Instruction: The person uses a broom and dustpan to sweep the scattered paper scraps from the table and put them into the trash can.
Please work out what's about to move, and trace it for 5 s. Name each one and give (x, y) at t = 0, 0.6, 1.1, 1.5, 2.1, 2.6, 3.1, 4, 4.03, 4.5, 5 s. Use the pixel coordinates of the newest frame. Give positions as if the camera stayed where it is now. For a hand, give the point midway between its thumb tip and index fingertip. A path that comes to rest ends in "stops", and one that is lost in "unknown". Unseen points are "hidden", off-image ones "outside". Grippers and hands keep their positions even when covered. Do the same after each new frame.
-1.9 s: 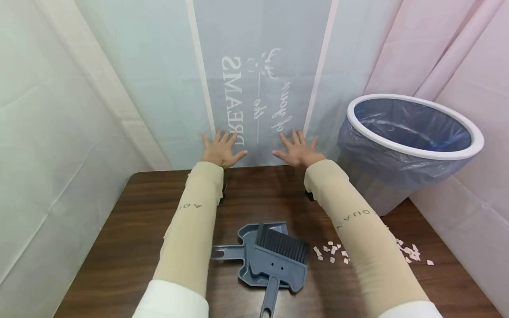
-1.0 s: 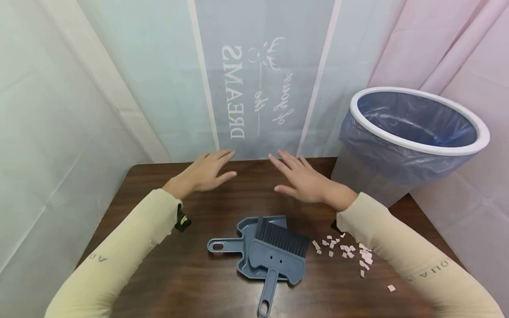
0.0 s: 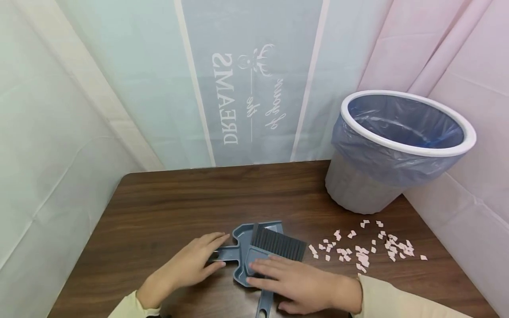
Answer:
blue-gray plastic dustpan: (245, 251) (247, 250) (246, 250) (246, 249) (256, 254) stops
blue-gray hand brush with dark bristles: (274, 254) (275, 257) (275, 257) (275, 252) (269, 233) (291, 226) (337, 219) (350, 236) (349, 236) (331, 234) (318, 224)
bunch of pale pink paper scraps: (332, 248) (332, 248) (332, 248) (332, 248) (332, 248) (332, 248) (332, 248) (329, 244) (329, 244) (321, 244) (308, 246)
left hand: (229, 252) (235, 254) (240, 254) stops
right hand: (266, 297) (259, 314) (260, 317) (260, 290) (274, 245) (301, 218) (351, 204) (359, 218) (357, 218) (337, 215) (327, 202)

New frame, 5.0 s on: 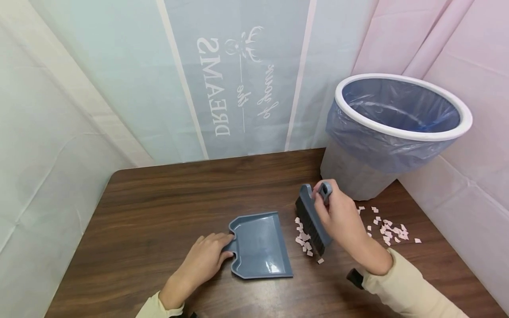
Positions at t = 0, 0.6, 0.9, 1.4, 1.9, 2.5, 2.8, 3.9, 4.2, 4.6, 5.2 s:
blue-gray hand brush with dark bristles: (314, 216) (301, 200) (306, 210) (317, 220) (329, 246) (320, 223) (322, 210) (311, 212) (295, 214) (279, 221) (266, 233)
bunch of pale pink paper scraps: (305, 239) (304, 239) (304, 239) (304, 241) (301, 236) (301, 236) (301, 236) (301, 236) (292, 238) (278, 241) (256, 241)
right hand: (323, 193) (310, 198) (315, 208) (329, 210) (333, 223) (329, 202) (336, 187) (317, 210) (300, 213) (282, 212) (271, 213)

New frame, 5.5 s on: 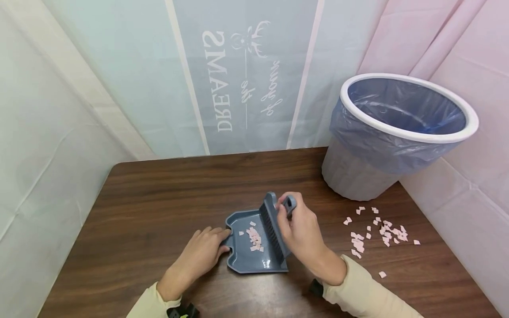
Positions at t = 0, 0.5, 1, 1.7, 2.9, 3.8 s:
blue-gray plastic dustpan: (251, 242) (252, 241) (252, 241) (252, 241) (257, 200) (275, 127)
blue-gray hand brush with dark bristles: (274, 225) (301, 220) (332, 224) (363, 230) (366, 229) (367, 229)
bunch of pale pink paper scraps: (254, 238) (254, 238) (254, 238) (254, 238) (258, 196) (278, 126)
left hand: (232, 242) (232, 242) (232, 242) (233, 242) (235, 198) (244, 118)
right hand: (286, 204) (314, 199) (349, 201) (384, 207) stops

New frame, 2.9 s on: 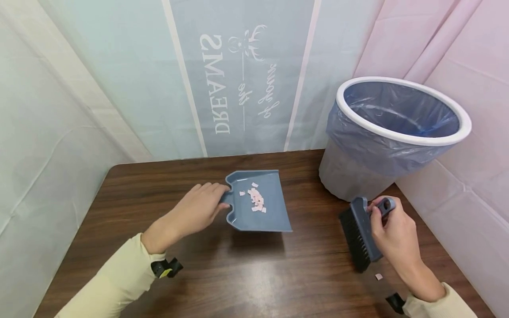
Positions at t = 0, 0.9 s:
blue-gray plastic dustpan: (254, 201) (271, 129)
bunch of pale pink paper scraps: (255, 198) (274, 128)
left hand: (232, 199) (241, 120)

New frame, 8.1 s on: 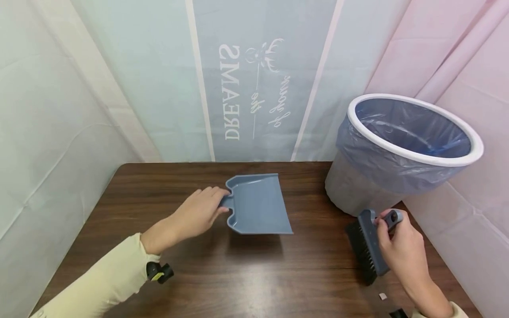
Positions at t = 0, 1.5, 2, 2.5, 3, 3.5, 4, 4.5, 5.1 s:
blue-gray plastic dustpan: (254, 205) (241, 245) stops
blue-gray hand brush with dark bristles: (369, 244) (371, 242) (397, 242) (396, 252) (383, 250) (364, 248) (371, 236) (376, 238) (361, 244)
bunch of pale pink paper scraps: hidden hidden (367, 257) (367, 257) (367, 257) (354, 255) (337, 254) stops
left hand: (232, 203) (221, 246) stops
right hand: (390, 220) (394, 219) (425, 220) (416, 232) (396, 231) (377, 230) (392, 219) (390, 220) (377, 227)

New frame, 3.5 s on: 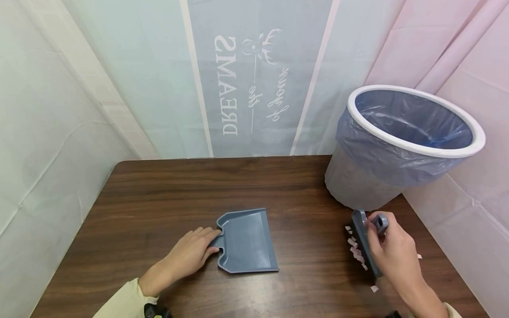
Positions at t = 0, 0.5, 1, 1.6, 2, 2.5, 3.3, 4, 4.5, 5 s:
blue-gray hand brush with dark bristles: (365, 242) (372, 231) (377, 232) (362, 238) (368, 248) (373, 277) (349, 250) (342, 212) (345, 225) (359, 235)
bunch of pale pink paper scraps: (355, 250) (338, 249) (338, 249) (338, 248) (334, 240) (334, 240) (332, 234) (333, 239) stops
right hand: (378, 224) (393, 213) (391, 214) (378, 222) (388, 234) (383, 255) (365, 234) (361, 216) (361, 222) (369, 218)

